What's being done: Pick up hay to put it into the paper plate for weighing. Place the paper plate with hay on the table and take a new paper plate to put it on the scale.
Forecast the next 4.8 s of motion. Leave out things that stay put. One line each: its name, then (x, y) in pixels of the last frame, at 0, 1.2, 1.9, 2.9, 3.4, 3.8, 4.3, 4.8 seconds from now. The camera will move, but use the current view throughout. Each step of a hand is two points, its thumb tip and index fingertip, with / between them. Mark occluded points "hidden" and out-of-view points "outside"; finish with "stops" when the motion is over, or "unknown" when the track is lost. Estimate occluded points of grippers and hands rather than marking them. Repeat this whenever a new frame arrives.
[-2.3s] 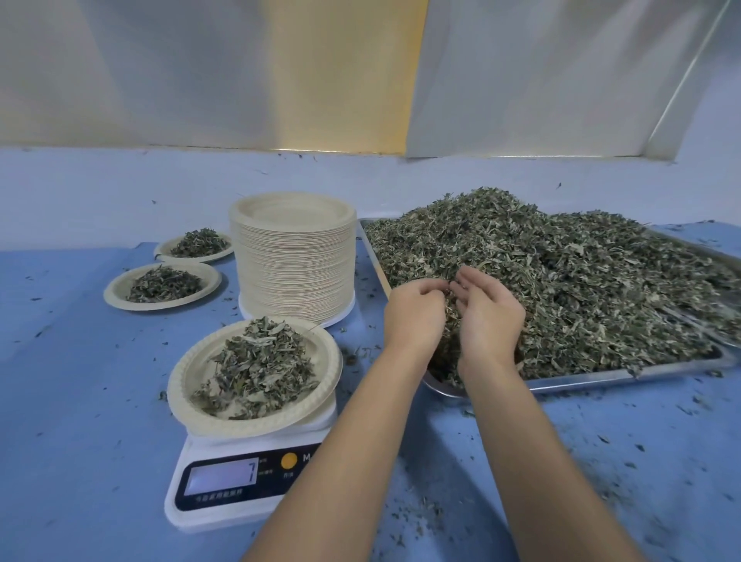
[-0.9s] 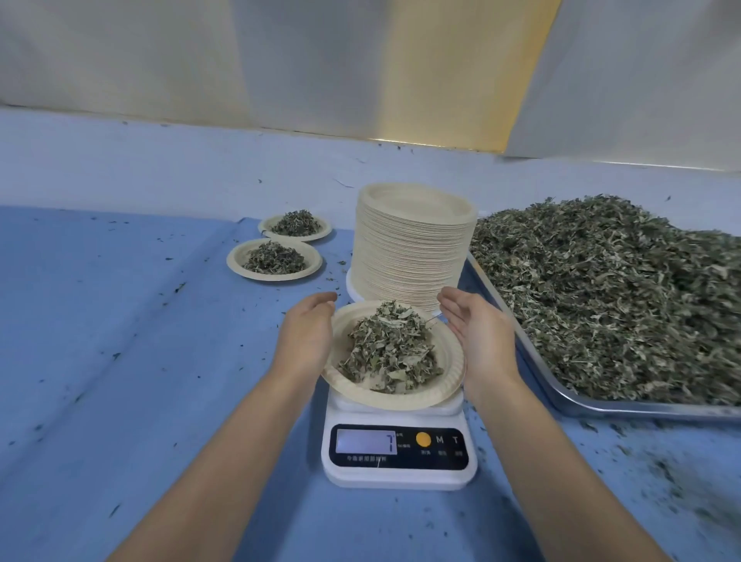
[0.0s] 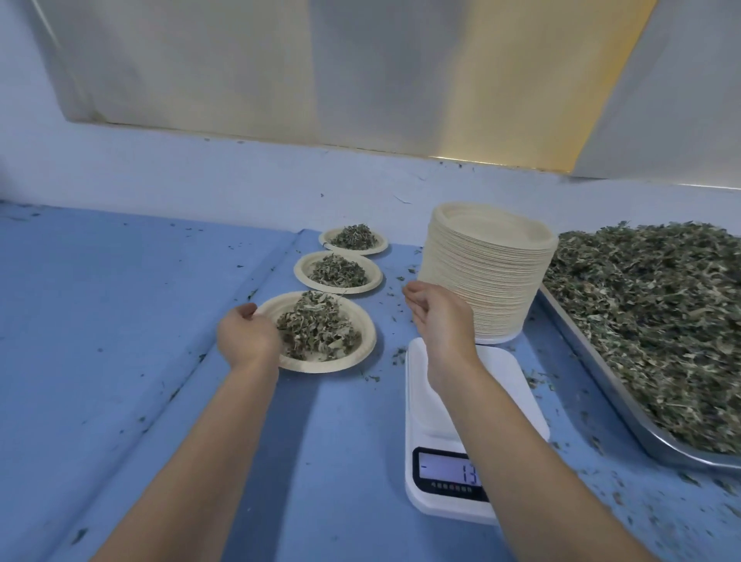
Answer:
paper plate with hay: (315, 331) (329, 325) (310, 325) stops
paper plate: (494, 227) (494, 227) (485, 220) (485, 190) (471, 260) (494, 324) (480, 380) (480, 385)
left hand: (251, 323)/(248, 307) (283, 304)/(272, 286) (400, 255)/(426, 245) (412, 257)/(434, 249) (403, 263)/(400, 249) (415, 279)/(424, 294) (409, 318)/(391, 355) (411, 332)/(393, 361)
right hand: (412, 295)/(404, 288) (434, 285)/(417, 272) (490, 230)/(486, 240) (487, 241)/(471, 220) (513, 255)/(529, 230) (551, 298)/(557, 305) (533, 331)/(573, 362) (533, 341)/(570, 368)

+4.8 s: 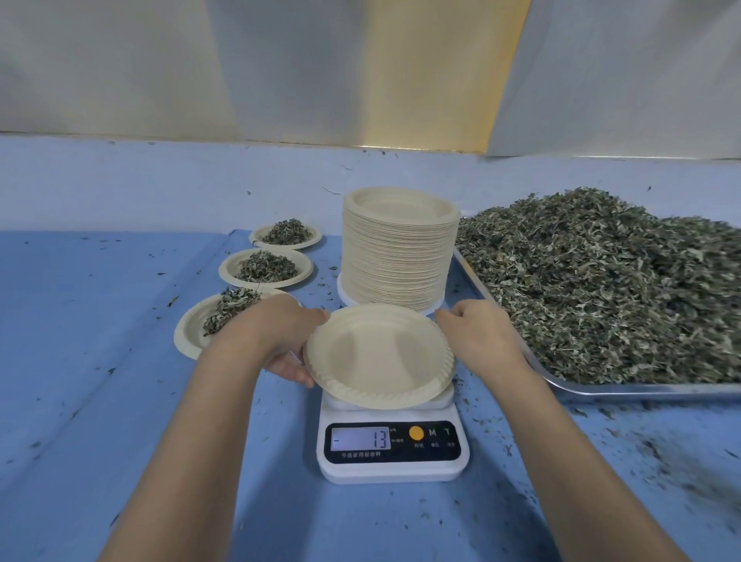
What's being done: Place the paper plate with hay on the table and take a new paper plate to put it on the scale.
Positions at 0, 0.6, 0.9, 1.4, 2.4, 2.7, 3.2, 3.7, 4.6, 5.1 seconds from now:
handful of hay: hidden hidden hidden (572, 352) (570, 320) (530, 269) (373, 316) (377, 316) (381, 344) (383, 345)
left hand: (324, 316)/(311, 346) (386, 257)/(384, 274) (492, 281)/(488, 307) (517, 281)/(533, 297) (487, 295)/(506, 297) (445, 273)/(459, 274) (350, 252)/(381, 273) (357, 276)/(371, 283) (316, 257)/(332, 259) (303, 254)/(320, 256)
right hand: (442, 310)/(469, 329) (516, 297)/(512, 283) (528, 359)/(537, 313) (547, 372)/(525, 315) (541, 306)/(546, 306) (499, 252)/(488, 240) (356, 316)/(336, 283) (357, 320)/(357, 283) (356, 307)/(359, 325) (384, 292)/(371, 263)

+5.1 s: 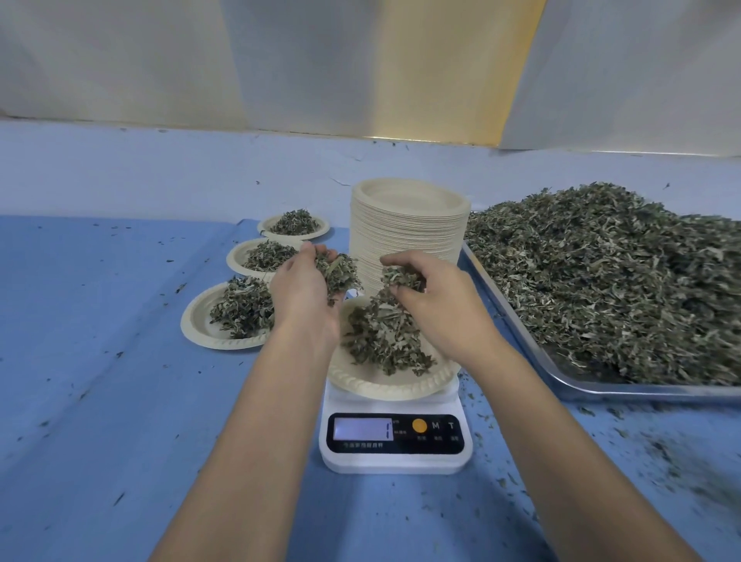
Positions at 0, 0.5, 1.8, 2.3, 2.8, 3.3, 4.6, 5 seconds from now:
left hand: (310, 243)/(327, 245) (311, 246)/(326, 248) (308, 249)/(324, 251) (316, 251)/(329, 251) (352, 236)/(368, 239) (362, 241)/(386, 248) (341, 239)/(362, 241) (382, 225)/(410, 230)
right hand: (391, 283)/(379, 254) (402, 266)/(383, 246) (392, 265)/(375, 287) (416, 267)/(395, 254) (368, 272)/(367, 242) (379, 277)/(376, 263) (403, 246)/(408, 239) (405, 246)/(408, 241)

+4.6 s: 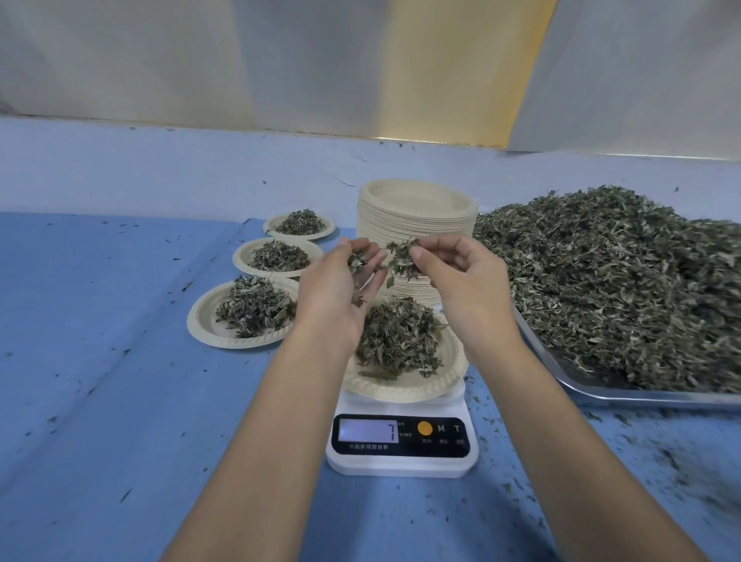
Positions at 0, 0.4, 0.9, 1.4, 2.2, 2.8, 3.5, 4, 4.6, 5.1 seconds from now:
small clump of hay: hidden hidden hidden hidden hidden hidden hidden (410, 317) (375, 292) (338, 292)
left hand: (348, 240)/(369, 242) (390, 226)/(418, 232) (551, 250)/(575, 269) (628, 280)/(638, 295) (589, 302)/(583, 280) (379, 241)/(402, 225) (314, 299)/(327, 287) (309, 294)/(324, 279) (353, 252)/(394, 254) (331, 258)/(349, 260)
right hand: (411, 247)/(415, 241) (412, 248)/(415, 242) (585, 275)/(572, 269) (613, 302)/(596, 291) (581, 311)/(581, 288) (465, 292)/(458, 270) (444, 296)/(431, 282) (392, 315)/(388, 306) (363, 280)/(360, 262) (421, 267)/(407, 258)

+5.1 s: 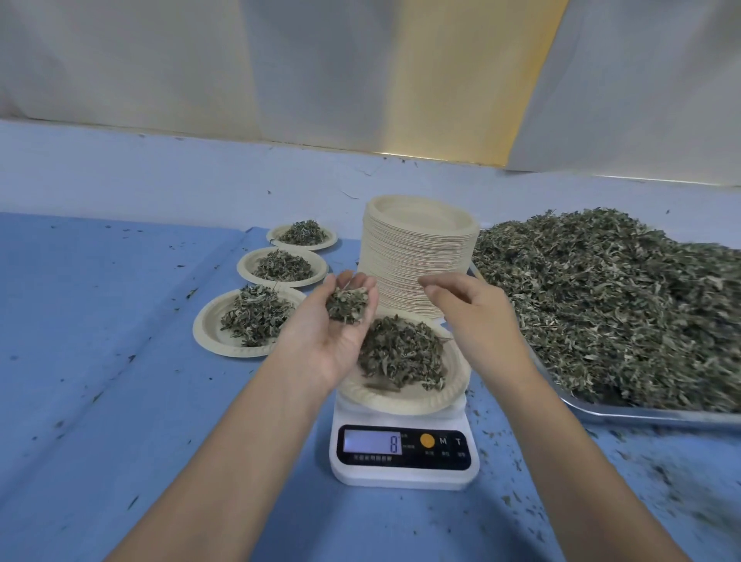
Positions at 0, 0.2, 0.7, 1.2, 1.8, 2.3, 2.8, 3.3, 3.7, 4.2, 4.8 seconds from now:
small clump of hay: (346, 305) (344, 307) (339, 308) (341, 309) (344, 305) (338, 306) (339, 310) (345, 313) (339, 309) (350, 289) (576, 315)
left hand: (339, 272)/(358, 275) (338, 276)/(356, 277) (331, 281)/(348, 282) (333, 281)/(353, 283) (340, 278)/(361, 279) (334, 281)/(352, 284) (336, 283)/(350, 288) (340, 286)/(356, 292) (333, 285)/(350, 290) (343, 265)/(362, 267) (567, 285)/(587, 287)
right hand: (426, 283)/(413, 273) (426, 307)/(421, 303) (402, 325)/(411, 310) (430, 301)/(423, 293) (404, 286)/(397, 266) (378, 331)/(386, 304) (394, 313)/(389, 299) (401, 291)/(401, 278) (407, 290)/(402, 276) (442, 276)/(426, 266) (595, 296)/(580, 296)

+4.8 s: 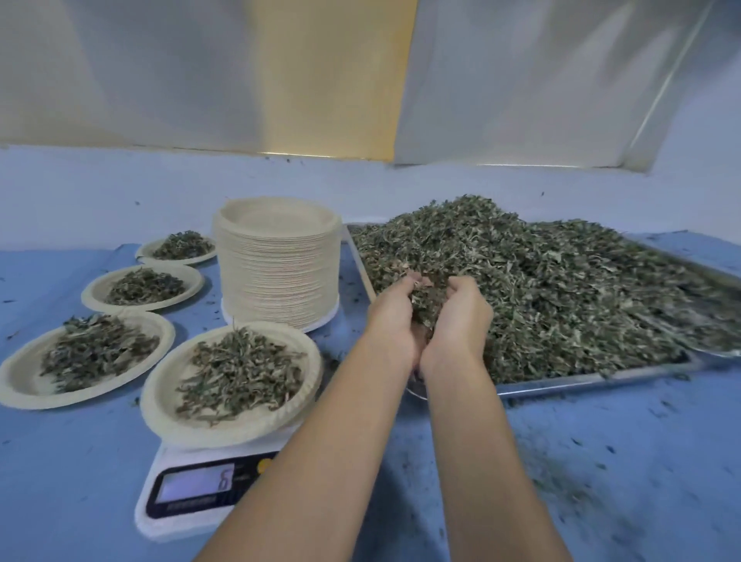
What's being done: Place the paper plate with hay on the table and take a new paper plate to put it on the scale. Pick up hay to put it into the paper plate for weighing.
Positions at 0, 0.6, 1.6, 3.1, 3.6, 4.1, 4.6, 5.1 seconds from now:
paper plate: (233, 382) (233, 382) (226, 382) outside outside outside stops
paper plate: hidden hidden (269, 219) (269, 219) (269, 219) (269, 219) (257, 215) (258, 206)
handful of hay: (239, 374) (239, 374) (236, 373) outside (8, 495) outside stops
left hand: (418, 275)/(434, 275) (391, 277)/(418, 277) (139, 321)/(174, 315) outside/(1, 238) outside/(8, 254) (81, 269)/(97, 246) (161, 269)/(173, 246) (175, 274)/(188, 249)
right hand: (442, 284)/(428, 285) (430, 289)/(422, 277) (310, 320)/(302, 303) (55, 434)/(63, 426) (74, 427)/(83, 418) (156, 304)/(137, 312) (252, 218)/(248, 217) (266, 207)/(250, 196)

